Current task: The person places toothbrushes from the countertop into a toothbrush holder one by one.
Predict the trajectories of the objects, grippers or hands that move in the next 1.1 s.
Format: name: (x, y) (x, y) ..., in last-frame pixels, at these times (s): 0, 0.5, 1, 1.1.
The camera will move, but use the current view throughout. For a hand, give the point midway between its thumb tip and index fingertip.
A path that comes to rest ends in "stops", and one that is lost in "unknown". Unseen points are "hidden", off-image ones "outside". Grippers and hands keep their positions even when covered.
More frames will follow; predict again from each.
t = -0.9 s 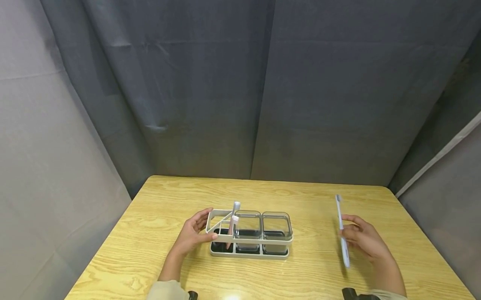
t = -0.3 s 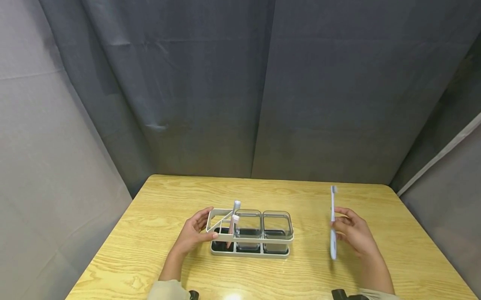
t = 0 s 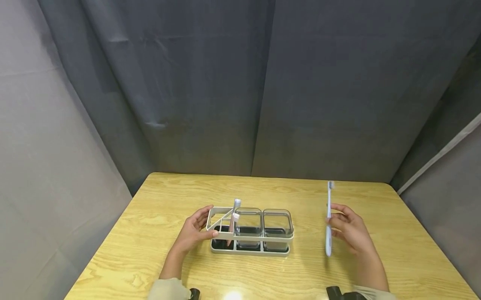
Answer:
light blue toothbrush: (329, 218) (321, 216) (312, 212) (309, 211)
right hand: (331, 211) (323, 209) (315, 208) (312, 207)

